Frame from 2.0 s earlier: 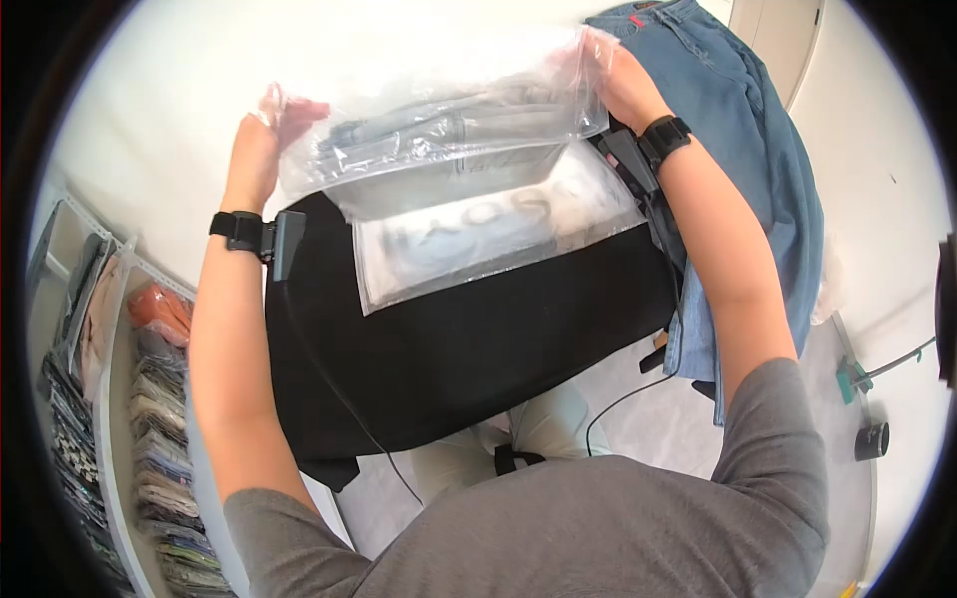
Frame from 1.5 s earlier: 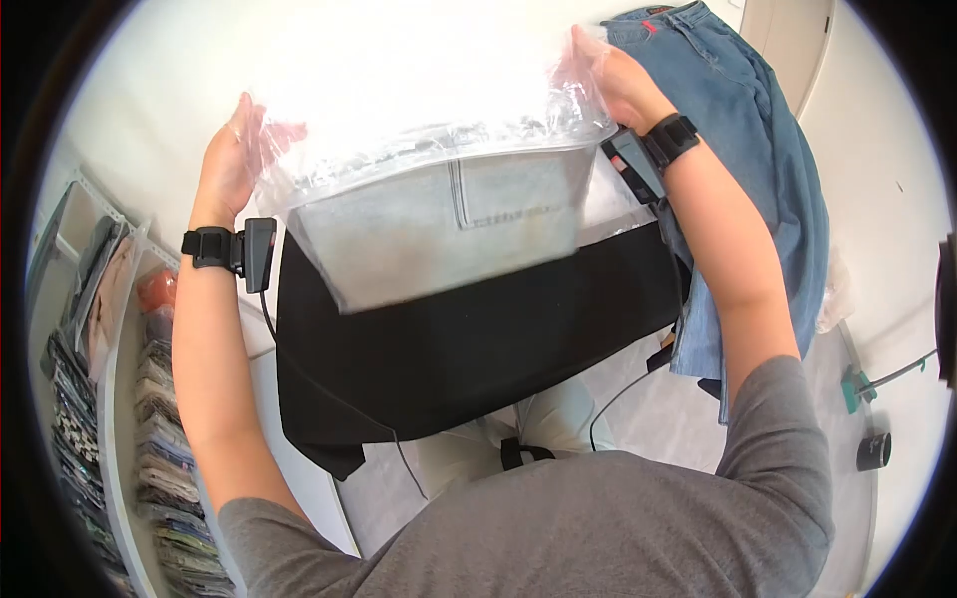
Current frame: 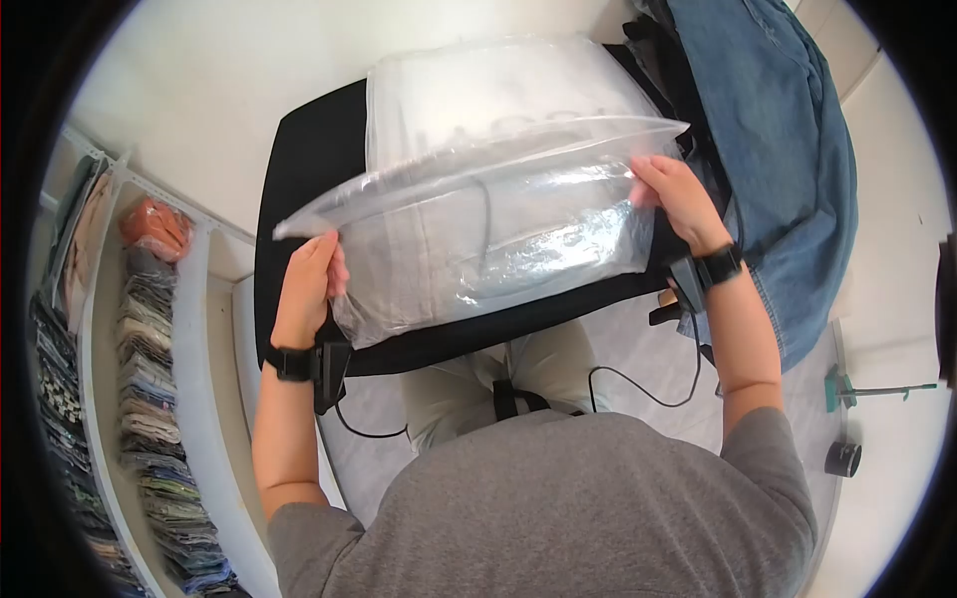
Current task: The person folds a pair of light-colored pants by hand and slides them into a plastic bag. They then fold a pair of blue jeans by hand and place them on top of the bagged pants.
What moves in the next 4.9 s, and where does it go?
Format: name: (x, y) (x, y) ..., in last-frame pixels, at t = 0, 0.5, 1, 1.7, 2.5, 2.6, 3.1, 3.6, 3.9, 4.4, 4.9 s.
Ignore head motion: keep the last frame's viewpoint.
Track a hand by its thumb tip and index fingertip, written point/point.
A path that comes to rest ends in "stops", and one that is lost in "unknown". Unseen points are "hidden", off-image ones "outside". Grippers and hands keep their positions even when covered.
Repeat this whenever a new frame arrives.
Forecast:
light-colored pants in a clear plastic bag: (486, 239) (476, 237) (481, 241) (484, 240) (473, 237) (476, 235) (465, 234) (475, 229) (487, 226) (478, 231) (469, 236)
left hand: (332, 231)/(339, 257) (335, 309)/(354, 319) (353, 308)/(362, 330) (459, 304)/(485, 243) (459, 292)/(479, 232) (457, 291)/(479, 233) (425, 288)/(444, 230) (421, 289)/(443, 229) (499, 285)/(526, 214) unknown
right hand: (633, 162)/(628, 178) (661, 246)/(644, 245) (651, 227)/(645, 248) (553, 260)/(515, 221) (553, 258)/(518, 225) (552, 254)/(516, 222) (506, 274)/(469, 237) (548, 275)/(507, 234) (575, 256)/(541, 217) unknown

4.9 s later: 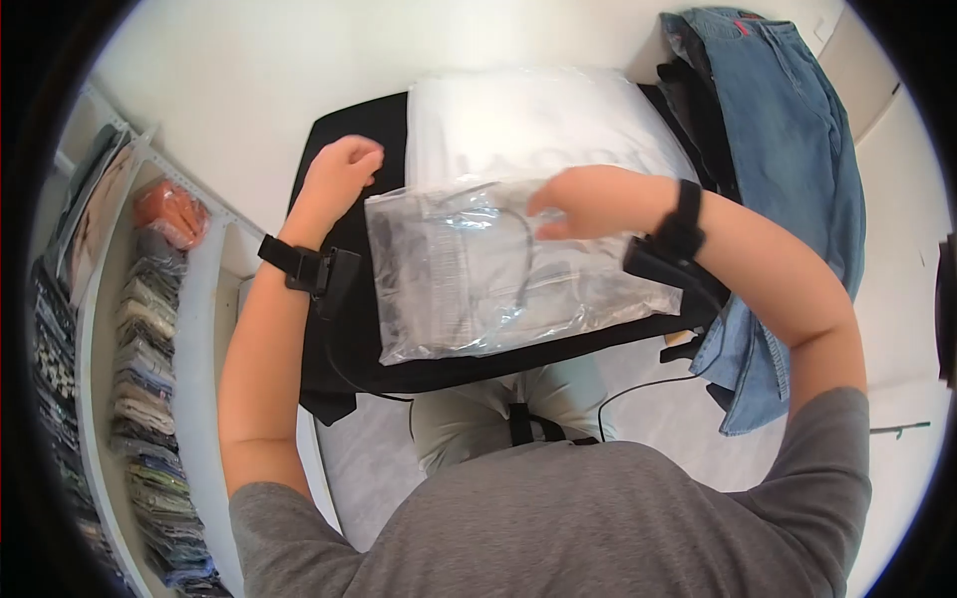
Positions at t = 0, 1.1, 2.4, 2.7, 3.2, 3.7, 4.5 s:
light-colored pants in a clear plastic bag: (516, 269) (520, 260) (550, 240) (535, 183) (493, 285) (499, 291) (336, 199)
left hand: (382, 153)/(379, 155) (360, 202)/(363, 210) (426, 280)/(417, 262) (401, 167)/(397, 170) (359, 200)/(369, 227) (368, 317)/(367, 327) (261, 281)/(263, 263)
right hand: (549, 236)/(544, 214) (575, 158)/(577, 162) (666, 311)/(661, 233) (641, 196)/(645, 149) (612, 215)/(593, 236) (633, 293)/(619, 305) (430, 71)/(435, 63)

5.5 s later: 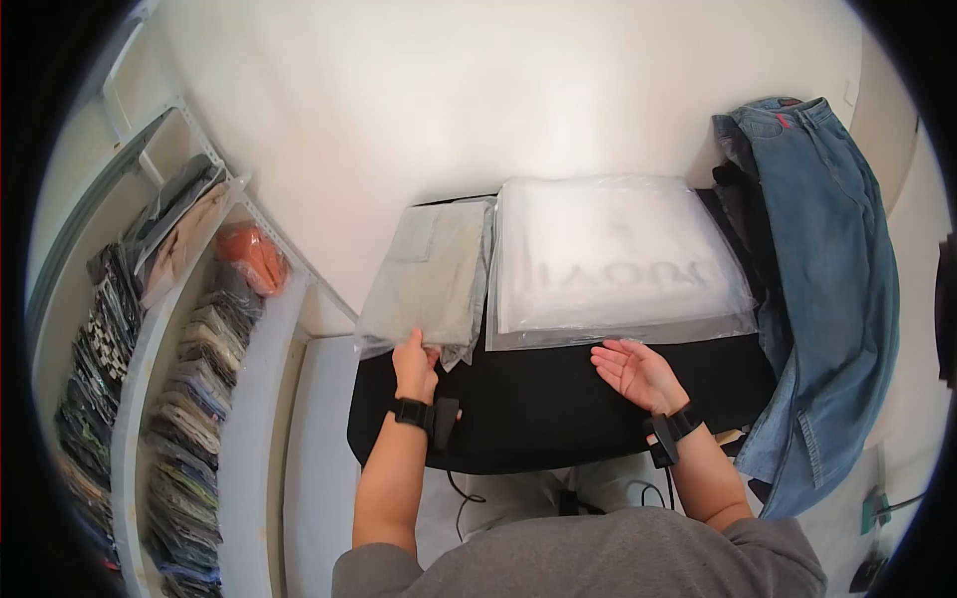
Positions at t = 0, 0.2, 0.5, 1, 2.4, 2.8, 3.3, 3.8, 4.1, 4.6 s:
light-colored pants in a clear plastic bag: (428, 278) (427, 273) (432, 248) (440, 252) stops
blue jeans with a red tag: (834, 284) (834, 284) (834, 284) (834, 284) (846, 349) (771, 382) (771, 383) (822, 398) (810, 480) (793, 500)
left hand: (415, 325)/(421, 325) (414, 324)/(420, 324) (428, 288)/(436, 295) (478, 328)/(463, 352) (471, 327)/(460, 354) (583, 337)/(581, 347) (696, 338)/(676, 314) (725, 330)/(713, 310) (798, 381)/(798, 362) (847, 460)/(850, 433)
right hand: (624, 342)/(607, 344) (622, 344)/(608, 345) (621, 343)/(606, 342) (673, 319)/(658, 316) (807, 402)/(780, 379) (759, 350)/(779, 305) (751, 332)/(745, 321) (905, 464)/(912, 430) unknown

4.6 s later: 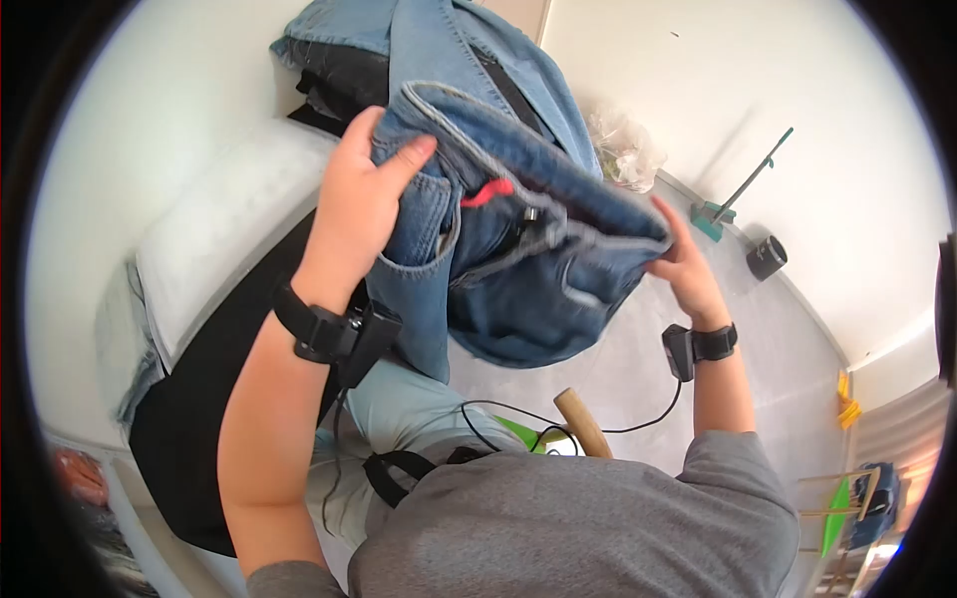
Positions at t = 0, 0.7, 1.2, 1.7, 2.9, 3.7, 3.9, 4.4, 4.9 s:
blue jeans with a red tag: (501, 247) (527, 241) (617, 256) (633, 342) (555, 292) (517, 298) (525, 307) (546, 291) (438, 300)
left hand: (429, 135)/(420, 118) (453, 93)/(441, 77) (412, 133)/(403, 108) (484, 147)/(510, 140) (542, 216)/(451, 109) (514, 220)/(471, 197) (533, 235)/(498, 210) (424, 171)/(416, 124) (237, 211)/(255, 152)
right hand: (647, 266)/(652, 198) (680, 205)/(667, 193) (803, 203)/(797, 188) (674, 121)/(612, 137) (591, 99)/(559, 115) (542, 335)/(544, 315) (539, 341)/(556, 312) (557, 332)/(558, 314) (515, 351)/(519, 339)

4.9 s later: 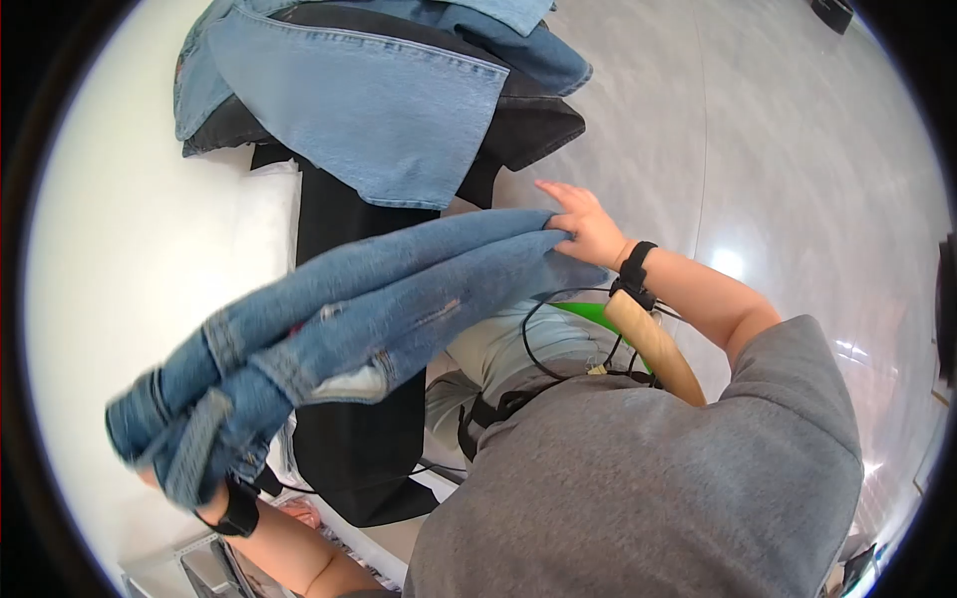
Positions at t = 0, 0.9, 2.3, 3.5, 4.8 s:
blue jeans with a red tag: (374, 306) (367, 353) (282, 410) (303, 380) (318, 391)
left hand: (188, 416)/(162, 393) (156, 510)/(155, 508) (341, 548)/(328, 551) (382, 489)/(344, 473) (296, 485)/(296, 486)
right hand: (558, 246)/(554, 232) (620, 236)/(612, 219) (304, 87)/(303, 41) (267, 146)/(262, 134) (282, 165)/(298, 150)

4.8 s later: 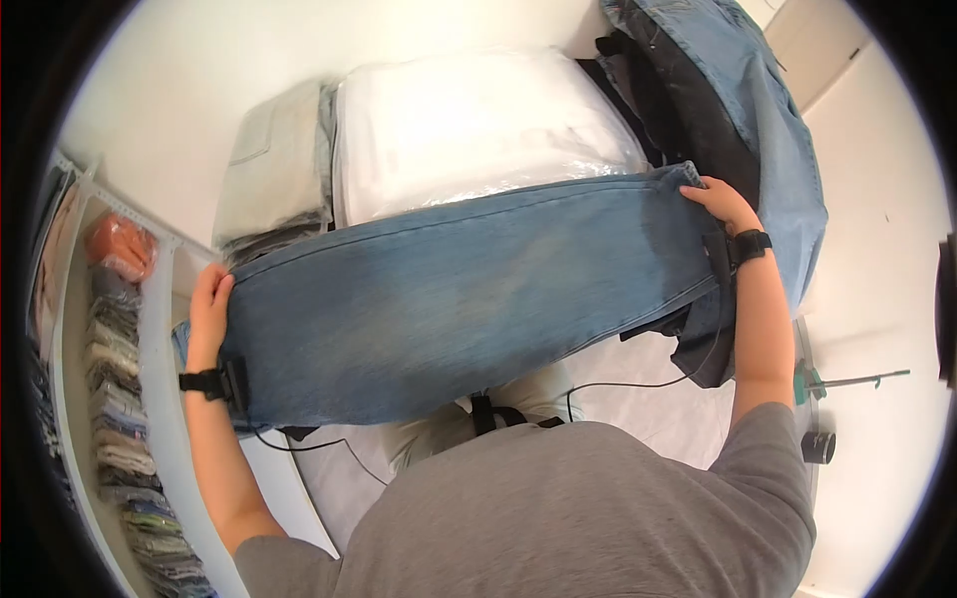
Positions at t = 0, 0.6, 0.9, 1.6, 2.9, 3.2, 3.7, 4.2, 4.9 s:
blue jeans with a red tag: (464, 299) (484, 286) (470, 279) (470, 262) (467, 244) (450, 258) (433, 281) (458, 274) (432, 269)
left hand: (229, 280)/(225, 280) (226, 285)/(222, 282) (233, 289)/(225, 282) (218, 273)/(212, 267) (412, 310)/(405, 294) (391, 326)/(391, 293) (320, 352)/(302, 320) (393, 382)/(408, 365) (383, 370)/(375, 346)
right hand: (682, 188)/(682, 191) (711, 167)/(712, 175) (680, 159)/(679, 166) (715, 128)/(726, 140) (457, 348)/(443, 312) (408, 384)/(393, 353) (450, 426)/(421, 392) (497, 398)/(468, 389) (509, 324)/(493, 305)

